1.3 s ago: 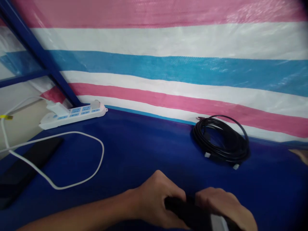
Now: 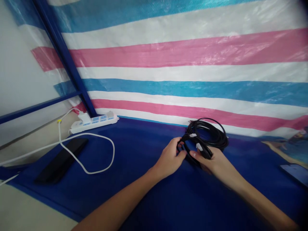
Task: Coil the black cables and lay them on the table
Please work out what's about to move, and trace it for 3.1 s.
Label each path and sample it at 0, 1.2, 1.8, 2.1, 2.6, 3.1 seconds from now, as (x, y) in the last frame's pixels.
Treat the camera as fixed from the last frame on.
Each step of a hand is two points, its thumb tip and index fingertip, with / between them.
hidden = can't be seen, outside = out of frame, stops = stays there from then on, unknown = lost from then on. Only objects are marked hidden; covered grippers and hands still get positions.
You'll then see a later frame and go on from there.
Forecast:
coiled black cable: (195, 151) (210, 132) (212, 133) (208, 133) stops
left hand: (186, 151)/(186, 141) (216, 126)/(210, 130) (211, 130)/(209, 128) (202, 131)/(201, 124) (201, 128)/(194, 124) (199, 127)/(194, 125)
right hand: (189, 158)/(200, 158) (218, 133)/(209, 130) (230, 137)/(222, 128) (217, 131)/(221, 124) (214, 122)/(214, 120) (208, 128)/(206, 123)

